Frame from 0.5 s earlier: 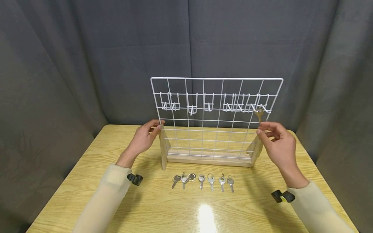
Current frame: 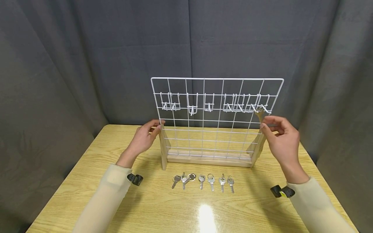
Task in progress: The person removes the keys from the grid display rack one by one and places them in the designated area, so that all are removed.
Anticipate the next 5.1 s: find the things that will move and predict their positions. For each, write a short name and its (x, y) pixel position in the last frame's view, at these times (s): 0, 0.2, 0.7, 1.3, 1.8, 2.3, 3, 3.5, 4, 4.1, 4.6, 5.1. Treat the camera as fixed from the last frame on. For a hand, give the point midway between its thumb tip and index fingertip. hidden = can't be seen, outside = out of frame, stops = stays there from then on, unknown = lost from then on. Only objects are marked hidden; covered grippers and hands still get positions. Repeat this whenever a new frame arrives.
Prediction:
silver key with key ring: (261, 115) (261, 115) (261, 113) (258, 113) (260, 114) (264, 118) (266, 123) (265, 126) (261, 132) (260, 133) (253, 144) (248, 153)
right hand: (259, 121) (260, 119) (258, 115) (255, 113) (257, 115) (261, 119) (266, 122) (264, 124) (261, 130) (259, 131) (252, 141) (247, 150)

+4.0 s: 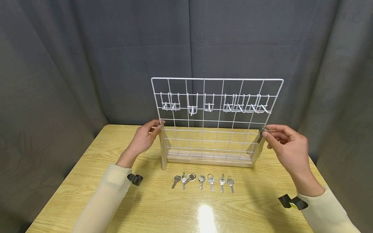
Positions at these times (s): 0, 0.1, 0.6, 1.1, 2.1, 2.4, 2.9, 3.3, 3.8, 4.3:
silver key with key ring: (261, 133) (260, 133) (253, 144) (248, 153) (244, 164) (242, 168) (241, 174) (241, 179) (240, 183) (240, 183)
right hand: (261, 130) (259, 132) (252, 142) (247, 150) (243, 160) (241, 162) (240, 168) (239, 173) (240, 177) (240, 177)

